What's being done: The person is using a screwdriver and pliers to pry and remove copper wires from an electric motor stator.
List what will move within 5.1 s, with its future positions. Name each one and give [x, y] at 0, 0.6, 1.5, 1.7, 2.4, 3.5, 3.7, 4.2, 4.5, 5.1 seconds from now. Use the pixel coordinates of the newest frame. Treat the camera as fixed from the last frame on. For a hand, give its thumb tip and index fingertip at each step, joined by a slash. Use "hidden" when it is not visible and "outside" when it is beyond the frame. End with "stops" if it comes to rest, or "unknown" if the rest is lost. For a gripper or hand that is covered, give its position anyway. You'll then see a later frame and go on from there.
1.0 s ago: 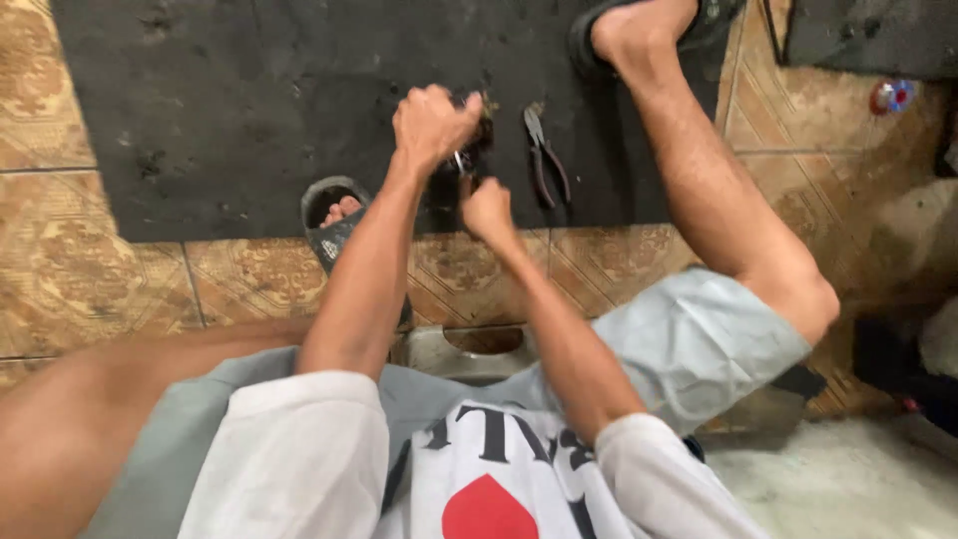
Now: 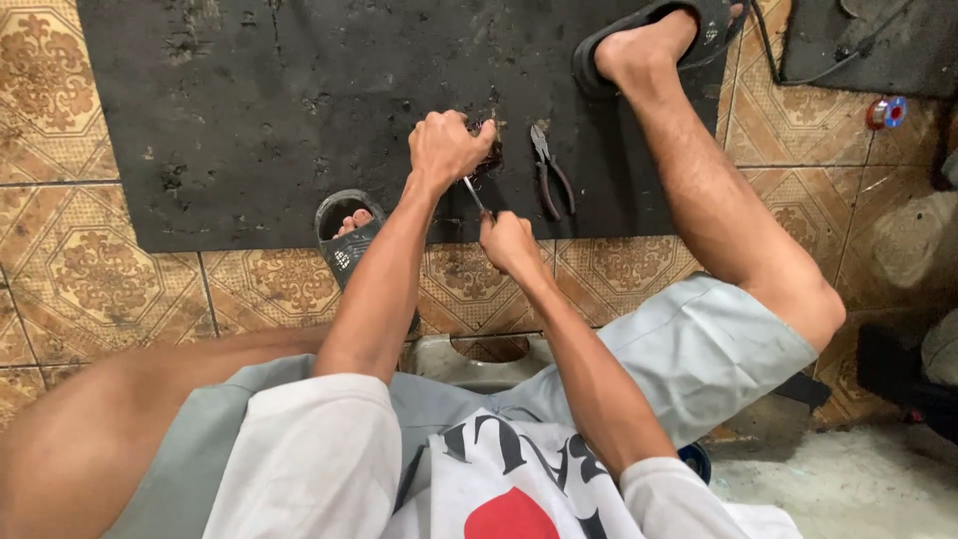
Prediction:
yellow-handled screwdriver: [482, 210] [482, 216] [485, 199] [482, 200] [486, 202] [502, 205] [504, 205] [498, 204] stops
motor stator with copper windings: [477, 153] [476, 140] [476, 142] [476, 146] [476, 144] [496, 145] [495, 144] [490, 146] stops
left hand: [491, 122]/[466, 133] [488, 120]/[463, 128] [486, 110]/[460, 138] [485, 108]/[457, 139] [486, 115]/[461, 125] [516, 103]/[483, 124] [512, 100]/[479, 120] [510, 106]/[477, 127] [509, 106]/[475, 130] [501, 106]/[473, 119]
right hand: [478, 215]/[486, 234] [475, 234]/[497, 226] [488, 225]/[499, 218] [488, 226]/[497, 224] [485, 224]/[500, 216] [509, 219]/[518, 209] [511, 218]/[519, 208] [504, 223]/[515, 204] [501, 224]/[508, 212] [499, 222]/[502, 220]

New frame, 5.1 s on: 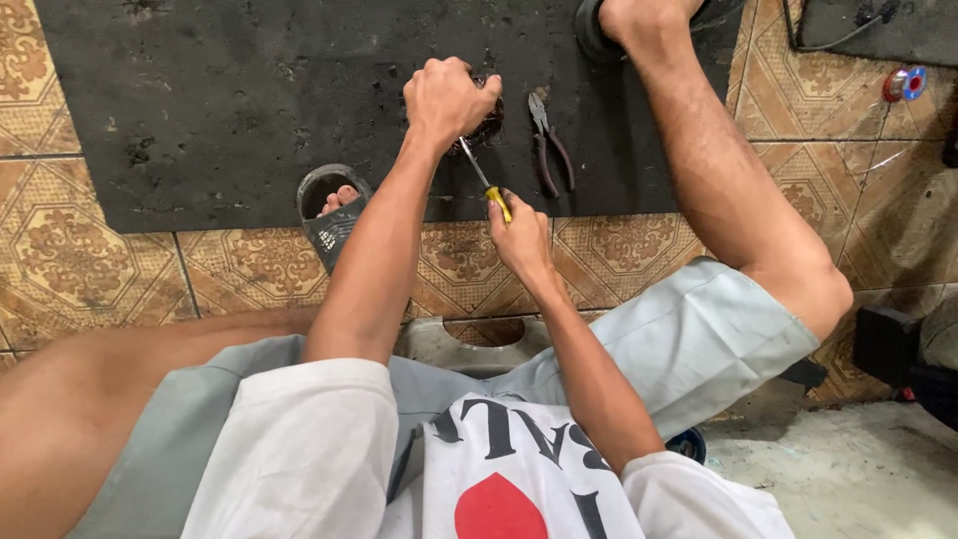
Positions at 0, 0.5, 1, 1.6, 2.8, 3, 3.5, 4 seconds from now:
yellow-handled screwdriver: [488, 187] [489, 185] [489, 187] [476, 197] [464, 204] [466, 200] [461, 203] [458, 199]
motor stator with copper windings: [479, 117] [479, 114] [483, 118] [448, 127] [441, 125] [435, 123] [438, 126] [448, 129]
left hand: [496, 76]/[466, 91] [496, 73]/[466, 97] [496, 79]/[463, 106] [452, 90]/[426, 79] [438, 92]/[411, 87] [428, 85]/[412, 118] [433, 88]/[404, 124] [445, 101]/[415, 120]
right hand: [494, 203]/[497, 201] [495, 200]/[505, 189] [492, 206]/[503, 188] [486, 208]/[487, 200] [474, 215]/[467, 224] [476, 215]/[478, 213] [466, 218]/[468, 230] [462, 215]/[468, 216]

